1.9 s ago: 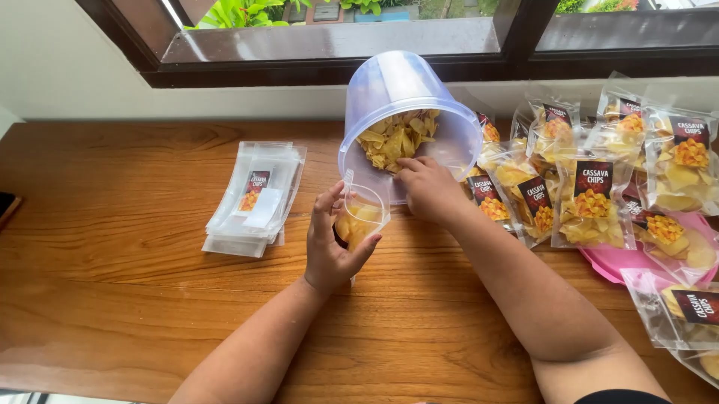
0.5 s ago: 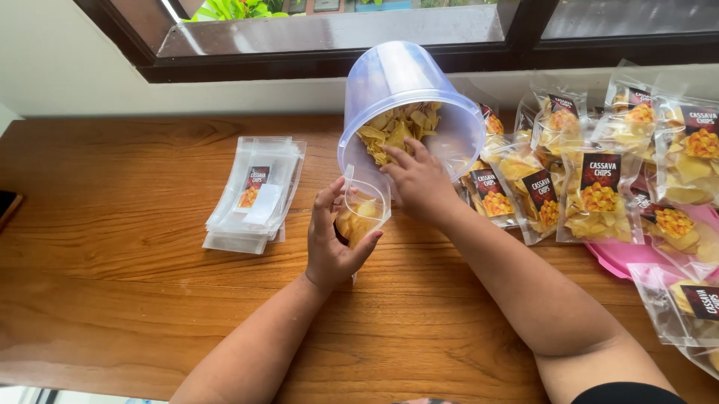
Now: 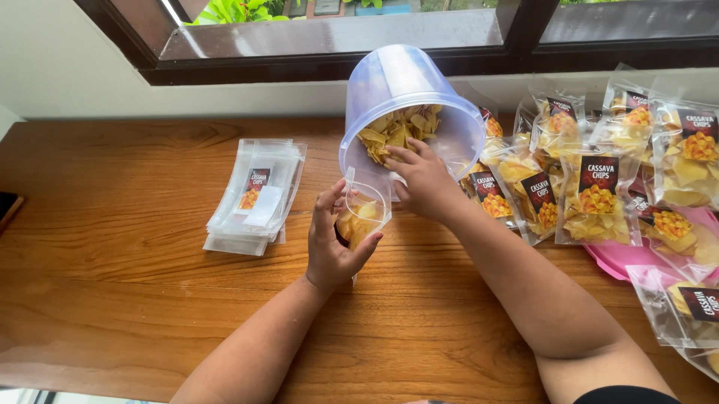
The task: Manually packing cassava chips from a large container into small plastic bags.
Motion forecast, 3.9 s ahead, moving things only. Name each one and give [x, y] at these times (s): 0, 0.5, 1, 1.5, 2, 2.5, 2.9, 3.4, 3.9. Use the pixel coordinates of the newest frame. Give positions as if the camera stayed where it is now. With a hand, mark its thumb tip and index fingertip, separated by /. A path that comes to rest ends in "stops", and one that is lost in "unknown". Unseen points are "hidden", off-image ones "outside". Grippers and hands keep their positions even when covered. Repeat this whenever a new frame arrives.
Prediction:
right hand: [398, 184]/[388, 162] [394, 186]/[378, 187] [395, 191]/[400, 174] [391, 191]/[402, 165] [398, 153]/[389, 151] [397, 166]/[390, 164] [394, 192]/[398, 173] [387, 189]/[397, 165] [386, 188]/[395, 163]

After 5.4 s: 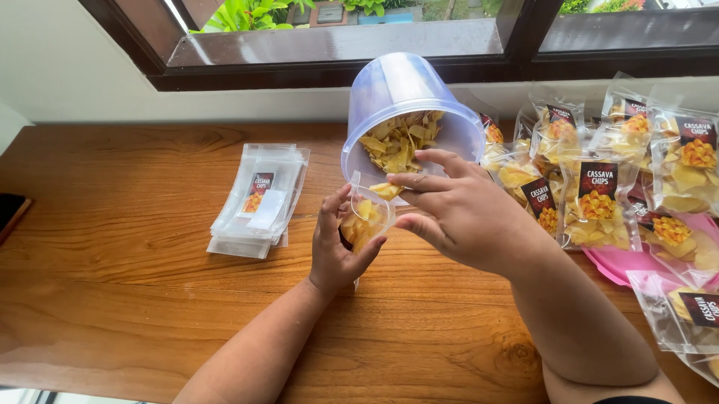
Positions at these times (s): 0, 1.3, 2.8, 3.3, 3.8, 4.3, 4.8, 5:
clear cassava chips bag, filled: [363, 224] [368, 219] [362, 240] [362, 247] [358, 238] [571, 135] [635, 131] [598, 156]
clear zip bag with white sticker: [261, 194] [261, 194] [261, 194] [261, 194] [261, 194] [264, 192] [269, 187] [274, 179]
left hand: [381, 238]/[347, 189] [392, 235]/[348, 187] [331, 220]/[349, 220] [351, 212]/[352, 216] [328, 207]/[348, 199] [306, 204]/[269, 181] [297, 202]/[257, 174] [299, 200]/[254, 166]
right hand: [398, 223]/[392, 202] [395, 188]/[396, 182] [362, 212]/[374, 216] [360, 215]/[369, 214] [373, 202]/[382, 204] [655, 53]/[663, 69] outside/[713, 82] [701, 88]/outside

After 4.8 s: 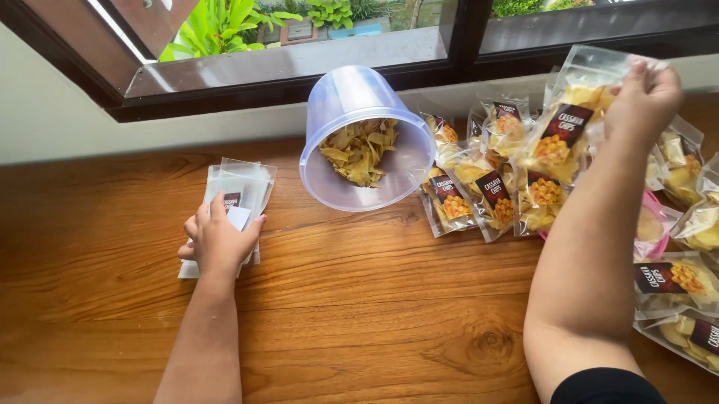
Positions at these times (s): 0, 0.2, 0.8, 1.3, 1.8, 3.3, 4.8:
clear cassava chips bag, filled: [571, 119] [543, 145] [443, 262] stops
clear zip bag with white sticker: [235, 206] [239, 198] [265, 208] [297, 212] [289, 229] [292, 228] [303, 236]
left hand: [263, 219]/[221, 196] [265, 216]/[217, 187] [296, 224]/[231, 189] [346, 259]/[304, 236] [320, 258]/[315, 237] [306, 242]/[311, 258] [341, 241]/[311, 205]
right hand: [642, 64]/[631, 68] [622, 75]/[650, 58] [422, 148]/[420, 136] [335, 211]/[338, 206] [310, 282]/[308, 245] [333, 214]/[333, 224] [342, 182]/[352, 186]

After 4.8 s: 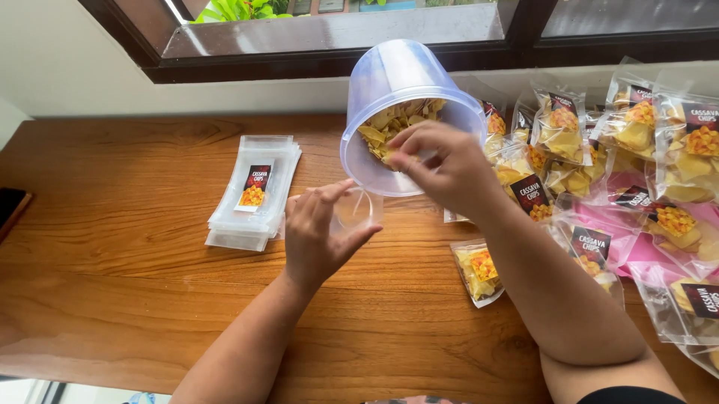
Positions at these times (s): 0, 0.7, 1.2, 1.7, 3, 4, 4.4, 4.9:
large oval cassava chip: hidden hidden hidden [400, 138] hidden hidden [398, 136] [365, 187]
left hand: [379, 224]/[352, 183] [391, 237]/[366, 186] [395, 239]/[370, 187] [394, 236]/[367, 185] [384, 239]/[340, 184] [388, 234]/[359, 182] [388, 232]/[355, 180] [389, 228]/[346, 176]
right hand: [389, 163]/[398, 167] [423, 179]/[412, 166] [404, 174]/[399, 160] [406, 150]/[401, 137] [405, 200]/[400, 185] [409, 170]/[411, 146] [412, 137]/[409, 135] [383, 187]/[378, 184]

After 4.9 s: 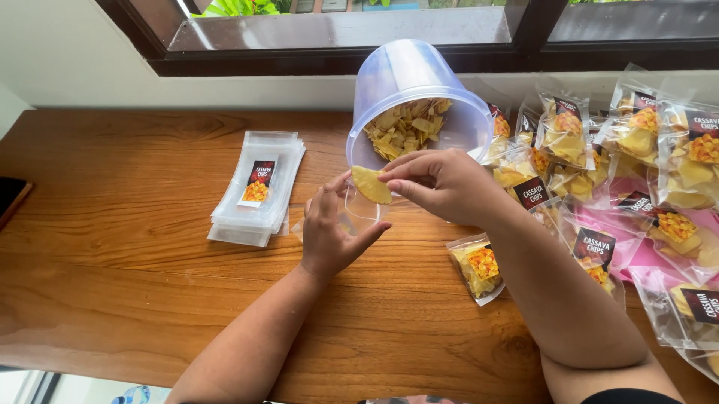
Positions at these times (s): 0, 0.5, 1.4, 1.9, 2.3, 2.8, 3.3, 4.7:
large oval cassava chip: [371, 185] [362, 184] [337, 208] hidden hidden hidden hidden hidden
thin cassava chip: hidden hidden hidden [391, 131] [371, 196] hidden hidden hidden
left hand: [393, 227]/[351, 174] [382, 220]/[338, 172] [377, 223]/[332, 174] [380, 219]/[343, 175] [389, 229]/[360, 181] [382, 220]/[349, 173] [394, 231]/[366, 180] [386, 226]/[359, 179]
right hand: [389, 185]/[383, 182] [380, 198]/[380, 198] [384, 189]/[388, 165] [399, 149]/[395, 140] [381, 204]/[390, 207] [423, 157]/[423, 137] [407, 171]/[411, 144] [405, 159]/[409, 129]

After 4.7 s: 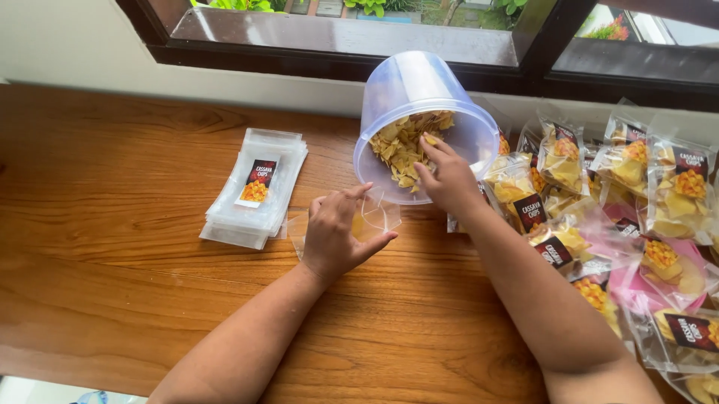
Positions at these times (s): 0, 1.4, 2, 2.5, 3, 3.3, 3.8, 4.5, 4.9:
clear zip bag with white sticker: [351, 223] [352, 223] [353, 223] [344, 218] [345, 221] [348, 221] [347, 220] [357, 226] [335, 211]
small bunch of cassava chips: hidden hidden [407, 159] [417, 146] [386, 194] [384, 197] [377, 190] hidden hidden
left hand: [394, 235]/[370, 186] [394, 237]/[371, 186] [394, 237]/[372, 185] [383, 225]/[358, 181] [389, 232]/[360, 182] [390, 233]/[361, 181] [385, 228]/[357, 180] [395, 242]/[370, 190] [362, 231]/[325, 174]
right hand: [414, 170]/[419, 140] [403, 180]/[408, 144] [408, 168]/[412, 154] [412, 158]/[418, 145] [391, 211]/[384, 193] [381, 212]/[375, 190] [374, 200]/[376, 176] [364, 192]/[369, 179] [424, 179]/[423, 151]

